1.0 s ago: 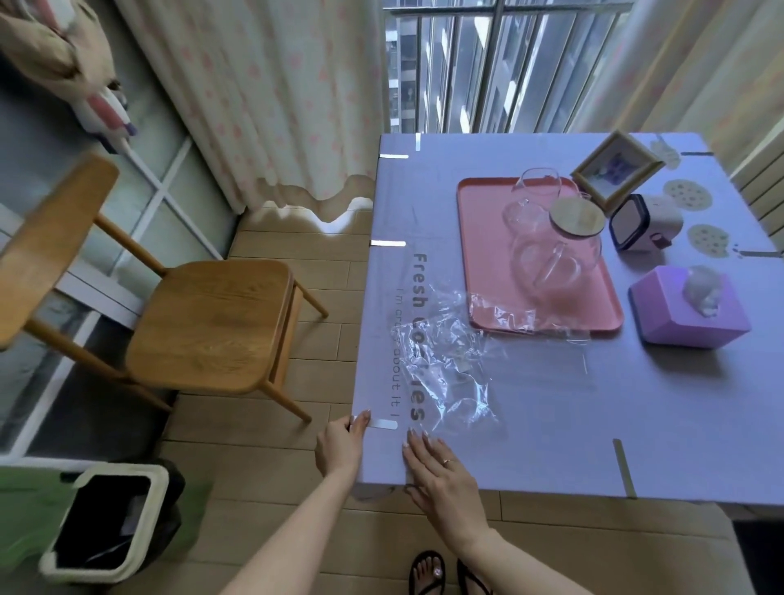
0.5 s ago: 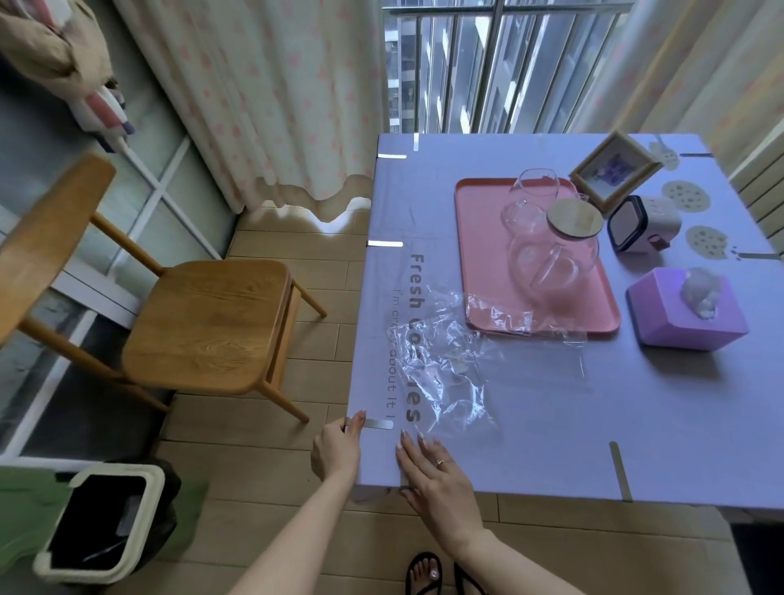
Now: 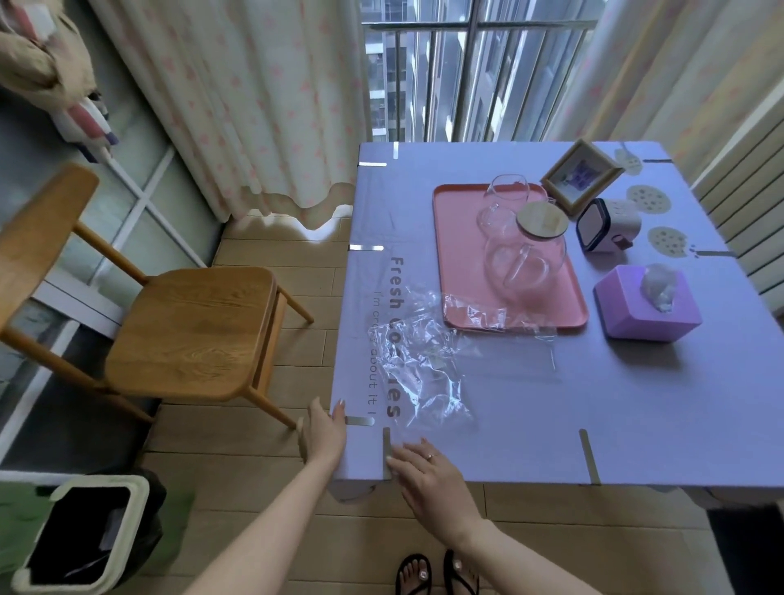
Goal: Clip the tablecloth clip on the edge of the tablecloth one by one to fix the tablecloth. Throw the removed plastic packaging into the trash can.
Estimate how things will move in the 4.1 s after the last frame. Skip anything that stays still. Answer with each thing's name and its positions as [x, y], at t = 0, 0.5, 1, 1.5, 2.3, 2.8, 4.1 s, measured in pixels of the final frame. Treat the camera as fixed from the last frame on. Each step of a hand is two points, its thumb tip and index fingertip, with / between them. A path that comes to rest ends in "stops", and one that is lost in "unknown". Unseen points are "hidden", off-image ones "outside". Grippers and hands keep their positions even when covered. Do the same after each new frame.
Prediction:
clear plastic packaging bag: [419, 366] [428, 364] [422, 362] [409, 365] [270, 402] [112, 488] [53, 544]
clear plastic packaging bag: [502, 336] [502, 336] [502, 336] [483, 333] [297, 356] [94, 459] [67, 529]
left hand: [342, 401]/[327, 406] [414, 400]/[415, 381] [431, 387]/[418, 373] [422, 372]/[413, 351] [267, 414]/[187, 400] [88, 490]/[72, 491] [35, 560]/[40, 565]
right hand: [398, 488]/[390, 467] [535, 383]/[521, 363] [506, 381]/[491, 382] [520, 371]/[515, 342] [311, 398]/[349, 353] [104, 511]/[113, 444] [75, 527]/[91, 520]

